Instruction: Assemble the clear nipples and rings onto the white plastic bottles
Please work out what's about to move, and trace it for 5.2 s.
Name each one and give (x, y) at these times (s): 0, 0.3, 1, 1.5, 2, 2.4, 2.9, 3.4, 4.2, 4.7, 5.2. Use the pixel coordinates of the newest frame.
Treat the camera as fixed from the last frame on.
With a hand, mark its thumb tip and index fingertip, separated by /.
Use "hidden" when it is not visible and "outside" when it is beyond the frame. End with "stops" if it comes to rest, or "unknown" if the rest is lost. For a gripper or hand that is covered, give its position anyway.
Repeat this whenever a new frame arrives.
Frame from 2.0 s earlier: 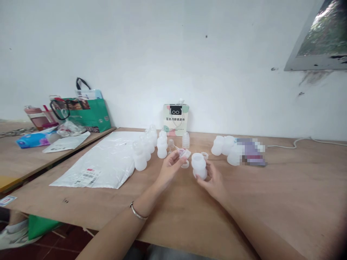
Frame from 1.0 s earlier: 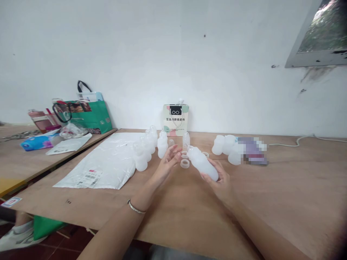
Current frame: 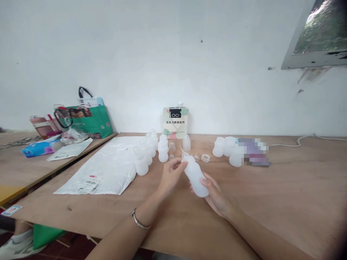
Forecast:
white plastic bottle: (197, 178) (171, 163) (164, 156) (160, 161) stops
clear nipple with ring: (186, 158) (166, 150) (163, 144) (159, 151) stops
translucent screw ring: (186, 167) (186, 167) (186, 167) (192, 165) (198, 167) (193, 173) (193, 171) (192, 175) stops
clear silicone nipple: hidden hidden (175, 166) (173, 162) (190, 166) (189, 171) (192, 171) (192, 174) (193, 175) (196, 178) (195, 175)
left hand: (188, 162)/(190, 162) (175, 157)/(171, 151) (171, 162)/(167, 153) (176, 167)/(179, 165) (195, 172)/(196, 170) (191, 169)/(190, 168) (192, 168)/(194, 166) (200, 180)/(196, 171) (199, 181)/(197, 173) (204, 185)/(199, 173) (196, 180)/(196, 173)
right hand: (199, 178)/(191, 172) (197, 176)/(197, 164) (196, 173)/(193, 166) (193, 168)/(192, 170) (203, 164)/(198, 164) (195, 170)/(191, 168) (195, 173)/(192, 168) (193, 177)/(195, 175) (194, 175)/(195, 175) (196, 178)/(193, 174) (194, 172)/(188, 172)

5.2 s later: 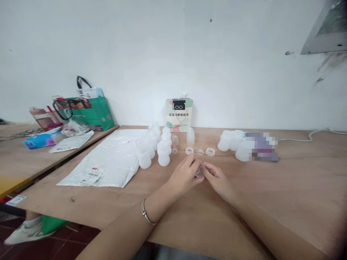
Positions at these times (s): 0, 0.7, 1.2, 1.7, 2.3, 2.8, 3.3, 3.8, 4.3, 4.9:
white plastic bottle: (244, 151) (245, 149) (230, 149) (208, 165) (210, 168) (210, 181) (215, 187) (207, 186) (205, 164) (207, 167)
translucent screw ring: (200, 172) (196, 160) (194, 155) (193, 158) (203, 153) (199, 158) (202, 161) (200, 161) (207, 151) (203, 152)
clear silicone nipple: (201, 169) (198, 155) (200, 153) (188, 156) (201, 148) (196, 152) (200, 154) (199, 156) (207, 146) (202, 147)
clear bottle cap: (191, 133) (191, 133) (191, 133) (191, 133) (191, 133) (191, 133) (191, 133) (191, 133) (191, 131) (203, 143)
left hand: (202, 175)/(202, 168) (201, 167)/(198, 155) (197, 158)/(194, 149) (198, 164)/(198, 154) (190, 152)/(184, 139) (198, 157)/(205, 157) (202, 160)/(210, 161) (205, 161)/(211, 156) (197, 130)/(191, 125) (210, 147)/(209, 144)
right hand: (200, 166)/(194, 166) (239, 147)/(259, 144) (227, 155)/(236, 146) (209, 168)/(208, 157) (208, 172)/(207, 164) (213, 167)/(196, 176) (217, 174)/(199, 177) (212, 181)/(199, 183) (204, 166)/(204, 156) (204, 166)/(204, 155)

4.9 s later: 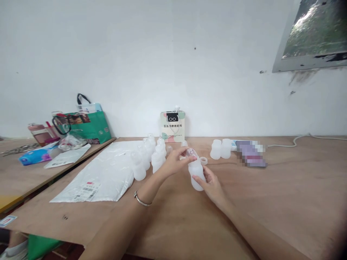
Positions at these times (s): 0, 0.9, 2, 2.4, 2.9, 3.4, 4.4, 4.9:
white plastic bottle: (197, 176) (179, 181) (144, 180) stops
translucent screw ring: (194, 162) (174, 166) (142, 168) stops
translucent screw ring: (203, 160) (203, 160) (208, 162) (209, 163) (191, 173) (188, 178) (187, 180) (190, 182)
clear silicone nipple: (192, 157) (172, 160) hidden hidden hidden hidden hidden hidden
clear silicone nipple: (192, 160) (192, 160) (193, 158) (198, 161) (186, 172) (187, 177) (188, 179) (191, 181)
clear bottle cap: (191, 154) (172, 160) (141, 164) stops
left hand: (196, 157)/(197, 154) (181, 175)/(172, 154) (195, 163)/(196, 159) (196, 160)/(197, 153) (194, 177)/(190, 171) (196, 183)/(190, 174) (193, 182)/(188, 179) (196, 185)/(193, 181)
right hand: (194, 175)/(194, 165) (186, 187)/(187, 170) unknown

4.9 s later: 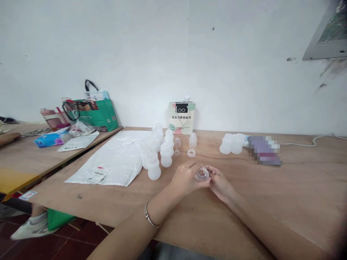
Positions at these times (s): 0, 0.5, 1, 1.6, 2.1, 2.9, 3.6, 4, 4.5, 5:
white plastic bottle: (226, 144) (226, 144) (226, 143) (210, 136) (214, 134) (207, 168) (217, 179) (214, 179) (222, 183) (234, 191)
translucent screw ring: (202, 174) (200, 172) (192, 160) (192, 157) (188, 152) (193, 158) (208, 161) (204, 160) (209, 157) (219, 167)
clear silicone nipple: (203, 173) (201, 171) (196, 157) (195, 151) (190, 149) (189, 157) (204, 156) (202, 156) (204, 153) (214, 163)
left hand: (208, 178)/(204, 173) (206, 178)/(205, 169) (197, 162)/(196, 156) (198, 159)/(195, 148) (190, 153)/(190, 146) (201, 162)/(197, 156) (202, 163)/(200, 153) (205, 166)/(202, 158) (206, 161)/(216, 157) (222, 173)/(231, 166)
right hand: (201, 173)/(203, 172) (204, 169)/(206, 171) (220, 147)/(232, 145) (208, 143)/(220, 139) (206, 131)/(216, 130) (205, 175)/(206, 161) (214, 183)/(215, 170) (213, 181)/(212, 169) (223, 171)/(206, 178) (233, 173)/(211, 194)

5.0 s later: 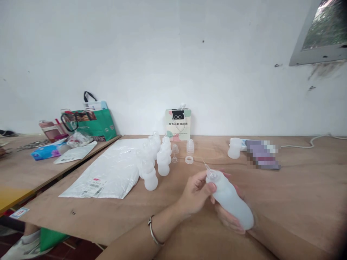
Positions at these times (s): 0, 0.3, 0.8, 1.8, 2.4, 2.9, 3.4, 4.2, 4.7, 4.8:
white plastic bottle: (230, 201) (219, 180) (221, 186) (216, 198) (211, 152) (206, 147) stops
translucent screw ring: (213, 177) (214, 158) (212, 163) (202, 176) (213, 143) (207, 138) stops
translucent screw ring: (189, 160) (189, 160) (189, 160) (189, 160) (189, 160) (189, 160) (198, 163) (198, 176) (197, 179) (197, 180)
clear silicone nipple: (209, 171) (212, 153) (208, 157) (197, 171) (215, 140) hidden hidden hidden hidden hidden
clear silicone nipple: (175, 159) (175, 159) (175, 159) (175, 159) (175, 159) hidden hidden (196, 176) (198, 178) (198, 179)
clear bottle cap: (175, 149) (175, 147) (176, 145) (199, 171) (215, 140) (207, 135) stops
left hand: (215, 183)/(226, 174) (189, 143)/(190, 137) (190, 147)/(188, 143) (202, 172)/(208, 170) (191, 175)/(193, 175) (184, 164)/(187, 164) unknown
right hand: (230, 181)/(209, 204) (217, 175)/(210, 172) (216, 179)/(211, 168) (206, 193)/(207, 179) (206, 153)/(214, 147) (197, 158)/(198, 153) (199, 164)/(200, 166) (203, 171)/(196, 172) (197, 180)/(195, 176) (196, 182)/(195, 178)

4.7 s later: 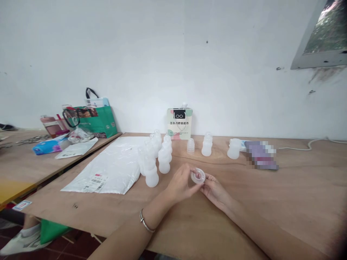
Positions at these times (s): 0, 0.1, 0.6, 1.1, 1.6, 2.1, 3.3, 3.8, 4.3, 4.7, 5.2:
white plastic bottle: (234, 149) (234, 149) (234, 149) (234, 149) (234, 149) (236, 147) (202, 184) (206, 181) (205, 191) (201, 189) (212, 173)
translucent screw ring: (198, 176) (197, 177) (198, 178) (192, 174) (182, 164) (184, 163) (192, 168) (198, 164) (194, 167) (194, 167) (214, 155)
clear silicone nipple: (198, 176) (198, 176) (198, 178) (195, 172) (187, 160) (187, 158) (189, 164) (196, 159) (192, 162) (193, 163) (214, 150)
left hand: (200, 182)/(197, 173) (201, 183)/(198, 169) (202, 183)/(202, 175) (195, 181)/(197, 169) (185, 167)/(188, 161) (189, 166)/(187, 159) (195, 171)/(194, 157) (188, 164)/(189, 156) (196, 168)/(197, 167) (196, 169)/(201, 166) (192, 139)/(189, 137)
right hand: (197, 178)/(195, 174) (196, 179)/(195, 176) (196, 179)/(198, 179) (200, 171)/(201, 176) (205, 143)/(211, 139) (227, 148)/(239, 146) (199, 186)/(195, 173) (202, 184)/(199, 172) (202, 183)/(194, 188) (197, 187)/(195, 186) (209, 171)/(206, 169)

